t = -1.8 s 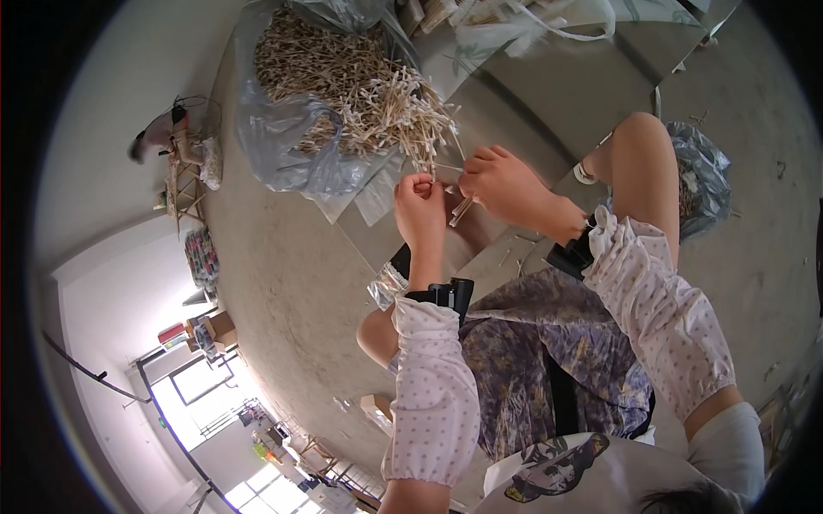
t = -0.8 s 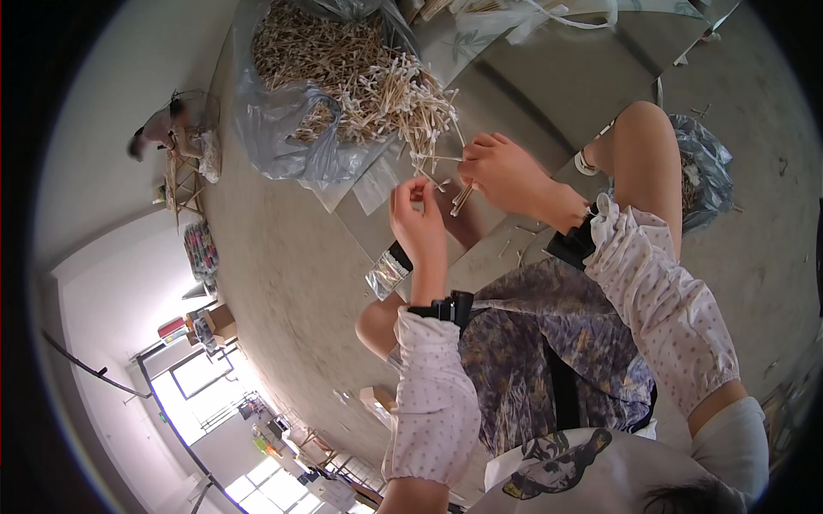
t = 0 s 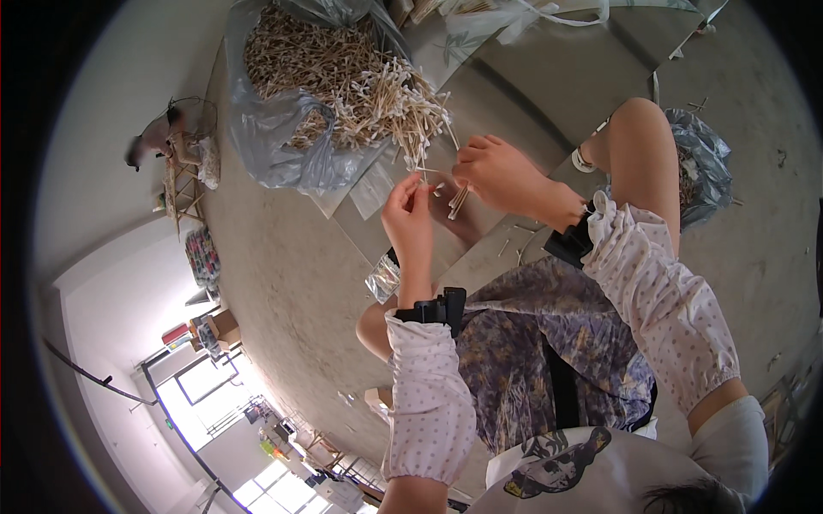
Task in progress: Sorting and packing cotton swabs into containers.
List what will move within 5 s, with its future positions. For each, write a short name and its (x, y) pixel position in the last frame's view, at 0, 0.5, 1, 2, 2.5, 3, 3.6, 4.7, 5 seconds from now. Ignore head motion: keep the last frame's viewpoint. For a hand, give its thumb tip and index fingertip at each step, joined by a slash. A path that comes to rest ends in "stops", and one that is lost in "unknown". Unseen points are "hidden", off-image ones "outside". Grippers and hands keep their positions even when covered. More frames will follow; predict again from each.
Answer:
bunch of cotton swabs: (459, 200) (455, 197) (451, 193) (448, 186) (446, 204) (445, 198) (450, 184) (451, 180) (448, 190)
left hand: (420, 183)/(422, 179) (431, 202)/(434, 200) (495, 280)/(492, 269) (442, 209)/(437, 200) (448, 226)/(416, 200) (438, 220)/(419, 202) (443, 190)/(439, 188) (446, 185)/(438, 182) (425, 174)/(420, 175)
right hand: (470, 184)/(468, 184) (462, 191)/(448, 189) (469, 191)/(454, 179) (470, 194)/(470, 192) (464, 185)/(421, 181) (466, 175)/(446, 169) (464, 175)/(462, 171) stops

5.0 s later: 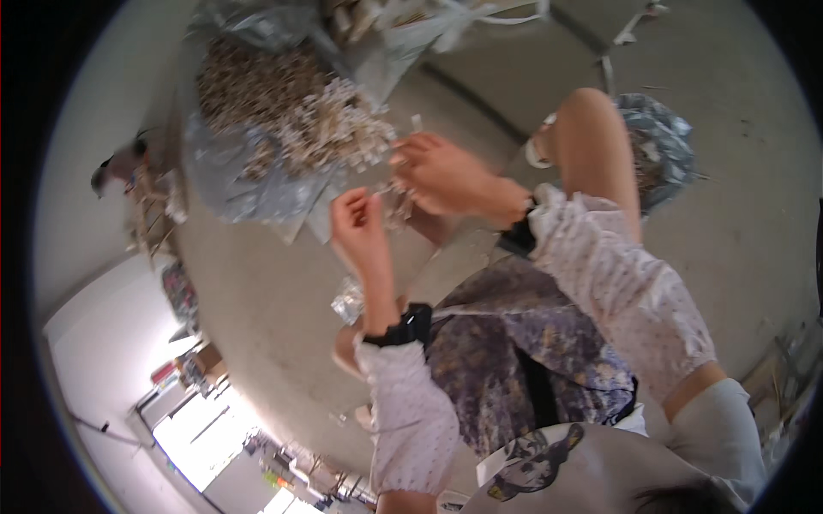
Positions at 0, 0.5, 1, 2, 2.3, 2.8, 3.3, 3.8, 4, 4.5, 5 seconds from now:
bunch of cotton swabs: (397, 206) (402, 196) (396, 204) (407, 197) (424, 211) (424, 213) (391, 182) (390, 191) (394, 194) (408, 192) (396, 185)
left hand: (372, 194)/(367, 195) (510, 189)/(472, 151) (399, 228)/(373, 216) (403, 206)/(392, 188) (410, 234)/(405, 219) (454, 224)/(391, 210) (448, 195)/(378, 189) (417, 188)/(355, 181) (413, 196)/(362, 174) (462, 203)/(388, 191) (434, 194)/(369, 179)
right hand: (414, 189)/(404, 181) (417, 182)/(390, 164) (415, 191)/(396, 182) (438, 144)/(417, 142) (444, 136)/(434, 137) (407, 174)/(400, 172) (413, 163)/(409, 158) (407, 160)/(402, 156) (410, 157)/(404, 152) (414, 156)/(406, 152) (418, 151)/(403, 147)

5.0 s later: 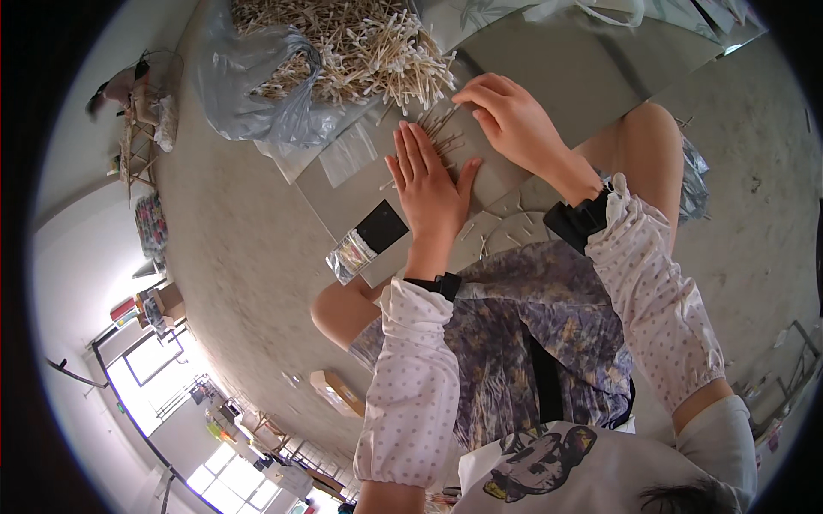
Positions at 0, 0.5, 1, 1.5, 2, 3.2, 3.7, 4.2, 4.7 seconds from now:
bunch of cotton swabs: (438, 139) (449, 145) (449, 141) (436, 164) (436, 162) hidden (436, 157) stops
left hand: (477, 158)/(410, 124) (485, 158)/(416, 125) (486, 169)/(421, 129) (463, 217)/(418, 175) (498, 218)/(442, 178) unknown
right hand: (476, 109)/(462, 101) (481, 121)/(467, 115) (482, 118)/(466, 112) (468, 139)/(454, 130) (462, 139)/(461, 138) (463, 169)/(466, 160) (466, 165)/(469, 155) (460, 159)/(466, 158) (462, 164)/(463, 158)

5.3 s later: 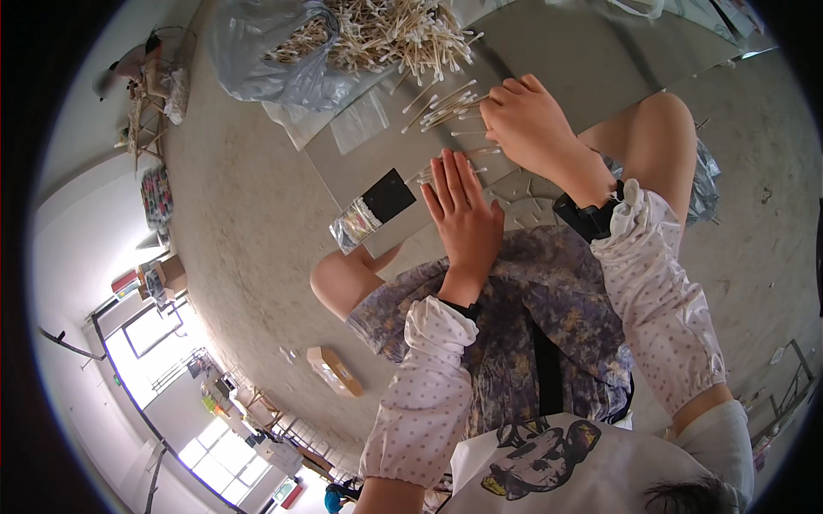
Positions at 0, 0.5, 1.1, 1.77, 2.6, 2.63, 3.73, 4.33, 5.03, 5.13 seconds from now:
bunch of cotton swabs: (450, 123) (455, 112) (478, 112) (456, 139) (476, 118) (476, 117) (465, 132) (463, 125) stops
single cotton swab: (471, 132) (689, 90) hidden hidden hidden hidden hidden hidden hidden hidden
single cotton swab: hidden hidden hidden hidden hidden hidden (481, 119) (525, 121) hidden hidden
right hand: (497, 130)/(493, 119) (691, 120)/(701, 119) (682, 100)/(684, 83) (472, 152)/(449, 107) (507, 55)/(513, 46) unknown

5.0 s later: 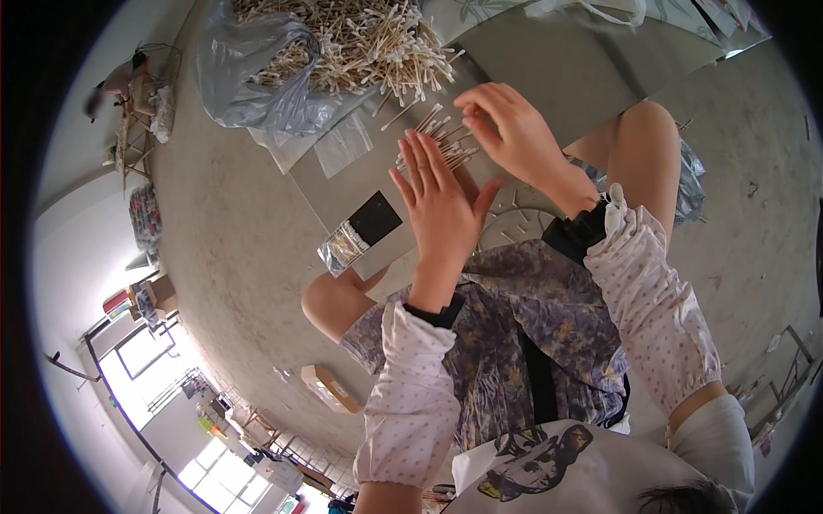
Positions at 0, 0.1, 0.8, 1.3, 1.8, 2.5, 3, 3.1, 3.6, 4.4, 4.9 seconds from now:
bunch of cotton swabs: (444, 145) (445, 145) (455, 150) (444, 155) (451, 155) (456, 159) (447, 152) (444, 152) (440, 159) (445, 159) (448, 157)
left hand: (497, 181)/(417, 135) (500, 171)/(420, 129) (506, 173)/(432, 132) (368, 181)/(361, 157) (377, 167)/(372, 141) (453, 166)/(392, 136) (499, 175)/(418, 131) (493, 176)/(416, 132) (364, 186)/(364, 163) (408, 155)/(369, 138) (512, 182)/(426, 134)
right hand: (470, 122)/(463, 109) (474, 111)/(470, 95) (471, 97)/(467, 85) (476, 96)/(457, 80) (471, 97)/(449, 79) (491, 79)/(462, 72) (501, 70)/(469, 65) (494, 71)/(465, 68) (467, 98)/(436, 93) (464, 86)/(435, 85) (503, 138)/(496, 152)

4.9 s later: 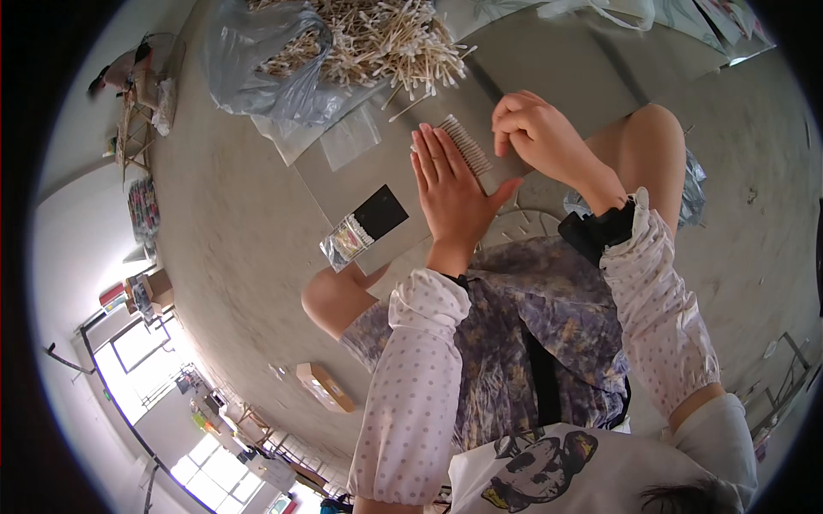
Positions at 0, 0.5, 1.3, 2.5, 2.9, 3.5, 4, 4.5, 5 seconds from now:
bunch of cotton swabs: (458, 152) (461, 149) (466, 149) (468, 149) (468, 150) (470, 151) (473, 156) (459, 164) (451, 167)
small row of cotton swabs: hidden hidden hidden hidden hidden (456, 123) (454, 124) (457, 97) (471, 88)
right hand: (514, 134)/(507, 148) (507, 144)/(504, 159) (507, 134)/(498, 148) (497, 123)/(483, 132) (496, 123)/(483, 131) (493, 120)/(479, 126) (475, 126)/(470, 129) (465, 108)/(458, 76) (452, 135)/(424, 106)

